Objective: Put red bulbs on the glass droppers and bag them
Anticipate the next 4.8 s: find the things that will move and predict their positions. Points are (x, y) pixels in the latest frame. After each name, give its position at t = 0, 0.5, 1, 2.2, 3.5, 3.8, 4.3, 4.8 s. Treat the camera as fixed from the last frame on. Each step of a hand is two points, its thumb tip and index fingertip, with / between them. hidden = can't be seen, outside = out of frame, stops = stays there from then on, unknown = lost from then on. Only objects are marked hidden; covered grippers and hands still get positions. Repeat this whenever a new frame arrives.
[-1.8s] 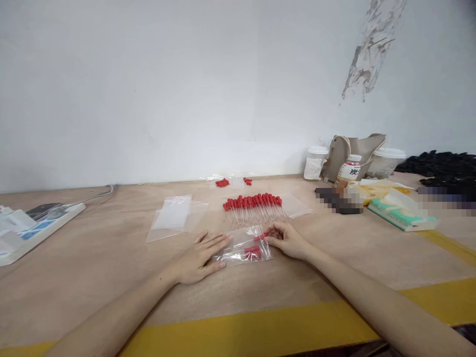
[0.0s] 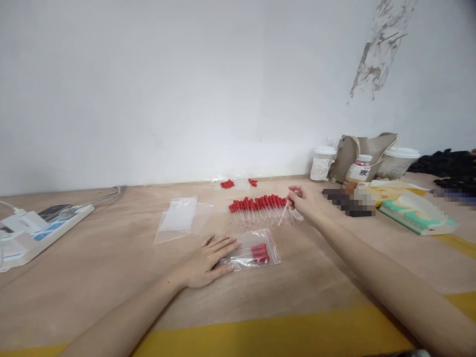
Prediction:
glass dropper with red bulb: (286, 208) (278, 229) (254, 241) (247, 244) hidden hidden hidden hidden
glass dropper with red bulb: hidden hidden hidden (282, 199) (254, 239) (248, 241) stops
right hand: (287, 193)/(287, 189) (284, 218)/(290, 217) (265, 236)/(266, 238) (281, 185)/(280, 193) (264, 236)/(267, 230) (260, 233)/(263, 231) (268, 222)/(267, 224) unknown

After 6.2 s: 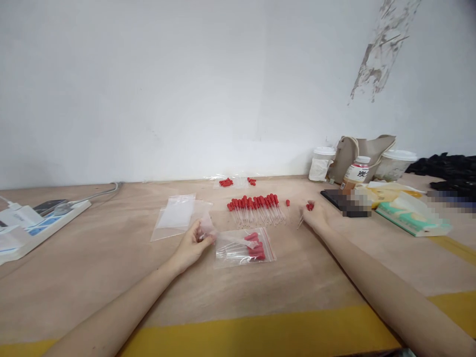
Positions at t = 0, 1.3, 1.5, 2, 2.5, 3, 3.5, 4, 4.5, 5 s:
clear zip bag: (245, 246) (245, 246) (245, 246) (245, 246) (251, 245) (303, 194) (293, 209) stops
clear zip bag: (223, 234) (207, 235) (213, 238) (227, 240) (221, 237) (226, 239) (238, 257) (241, 252) stops
small bunch of red-bulb droppers: (306, 211) (263, 198) (255, 204) (258, 207) hidden hidden hidden hidden hidden hidden
glass dropper with red bulb: hidden hidden hidden hidden hidden hidden hidden (258, 202) (263, 193) (280, 225)
left hand: (218, 235)/(215, 219) (203, 237)/(206, 221) (202, 239)/(207, 223) (201, 233)/(210, 234) (203, 227)/(202, 230) (210, 241)/(203, 225) (213, 261)/(217, 232) (232, 263)/(239, 245) (231, 260)/(237, 243) (225, 261)/(234, 248)
right hand: (303, 207)/(307, 202) (262, 196)/(261, 188) (254, 199)/(251, 194) (260, 229)/(275, 233) (268, 234)/(274, 232) (317, 191)/(323, 192) (302, 209)/(308, 213) (256, 194)/(258, 197) (266, 182)/(265, 188) (293, 210)/(291, 210)

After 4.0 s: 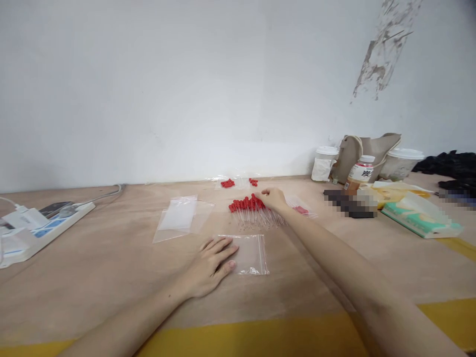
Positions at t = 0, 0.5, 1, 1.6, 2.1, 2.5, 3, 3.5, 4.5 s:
clear zip bag: (242, 255) (243, 251) (243, 252) (242, 250) (241, 248) (244, 249) (251, 249) stops
glass dropper with red bulb: (260, 203) (265, 194) (282, 227) (265, 237) (249, 250) (248, 253) (255, 255) stops
glass dropper with red bulb: hidden hidden hidden hidden hidden hidden hidden (261, 205) (267, 242)
left hand: (233, 265)/(240, 247) (233, 263)/(239, 245) (226, 264)/(236, 250) (229, 264)/(236, 244) (235, 263)/(242, 248) (233, 263)/(241, 248) (229, 263)/(237, 258) (232, 265)/(240, 255) (231, 264)/(238, 247)
right hand: (258, 195)/(260, 198) (268, 183)/(267, 189) (296, 212)/(294, 212) (278, 226)/(281, 228) (262, 248)/(263, 247) (264, 250)/(263, 252) (277, 225)/(273, 227) (257, 202)/(260, 205) (279, 237)/(282, 233)

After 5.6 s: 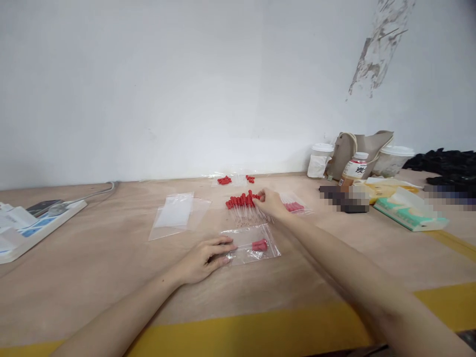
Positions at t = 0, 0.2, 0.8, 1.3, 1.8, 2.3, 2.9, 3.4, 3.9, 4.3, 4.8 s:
glass dropper with red bulb: hidden (253, 200) (287, 215) (265, 232) (253, 241) (252, 242) (252, 242) (252, 242) (252, 242) (252, 242) hidden
glass dropper with red bulb: hidden hidden hidden hidden hidden hidden (264, 193) (290, 219) (284, 221) (276, 226) (259, 236)
right hand: (256, 200)/(258, 197) (248, 192)/(251, 194) (288, 197)/(294, 198) (275, 222)/(280, 223) (265, 238)/(262, 240) (260, 205)/(257, 200) (265, 199)/(268, 183) (289, 212)/(295, 205) (282, 217)/(288, 212) (281, 220)/(282, 219) (268, 234)/(271, 232)

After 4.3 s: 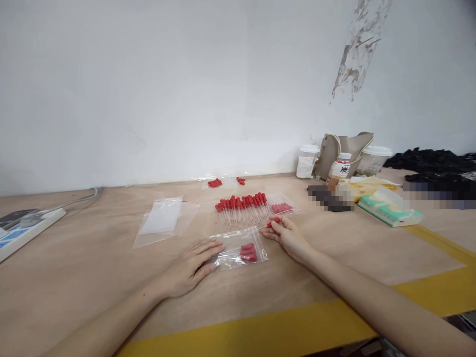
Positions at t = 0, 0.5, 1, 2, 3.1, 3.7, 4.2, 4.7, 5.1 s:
clear zip bag: (239, 248) (237, 248) (239, 246) (240, 247) (239, 248) (237, 247) (240, 246) (246, 243) (288, 194)
glass dropper with red bulb: (264, 228) (247, 239) (237, 242) (237, 242) hidden hidden hidden hidden hidden
glass dropper with red bulb: hidden hidden hidden (266, 204) (242, 237) (237, 238) (235, 240) hidden hidden
left hand: (215, 265)/(226, 247) (215, 265)/(226, 244) (215, 265)/(227, 250) (216, 265)/(227, 249) (215, 265)/(227, 247) (215, 265)/(228, 249) (215, 265)/(228, 250) (212, 260)/(221, 240) (190, 236)/(191, 224)
right hand: (269, 222)/(270, 221) (256, 237)/(260, 235) (257, 223)/(257, 226) (263, 207)/(268, 191) (256, 232)/(261, 231) (251, 234)/(248, 242) (251, 232)/(256, 228) (257, 227)/(256, 228) (297, 195)/(303, 193)

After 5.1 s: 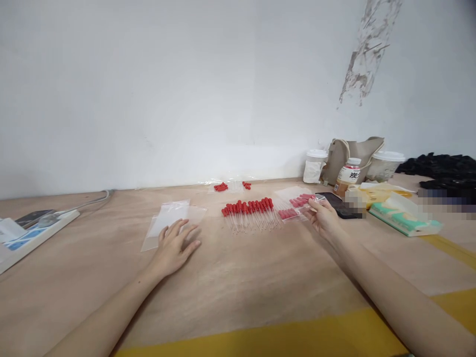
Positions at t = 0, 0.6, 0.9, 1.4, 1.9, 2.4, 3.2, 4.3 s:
clear zip bag: (296, 199) (287, 210) stops
clear zip bag: (161, 227) (163, 227) (168, 224) (220, 253) (224, 255) (236, 260) (239, 263) (248, 258)
glass dropper with red bulb: hidden hidden hidden (275, 206) (271, 208) (273, 233) (256, 255) (249, 256)
left hand: (197, 240)/(197, 227) (181, 234)/(179, 234) (177, 231)/(178, 235) (208, 273)/(213, 279) (217, 282)/(220, 255) (221, 279)/(229, 258) (228, 282)/(239, 254) (224, 271)/(233, 256)
right hand: (305, 200)/(311, 199) (303, 206)/(317, 206) (295, 212)/(302, 208) (269, 200)/(272, 196) (267, 192)/(268, 197) (281, 212)/(286, 218) (269, 261)/(271, 252) (263, 246)/(267, 249)

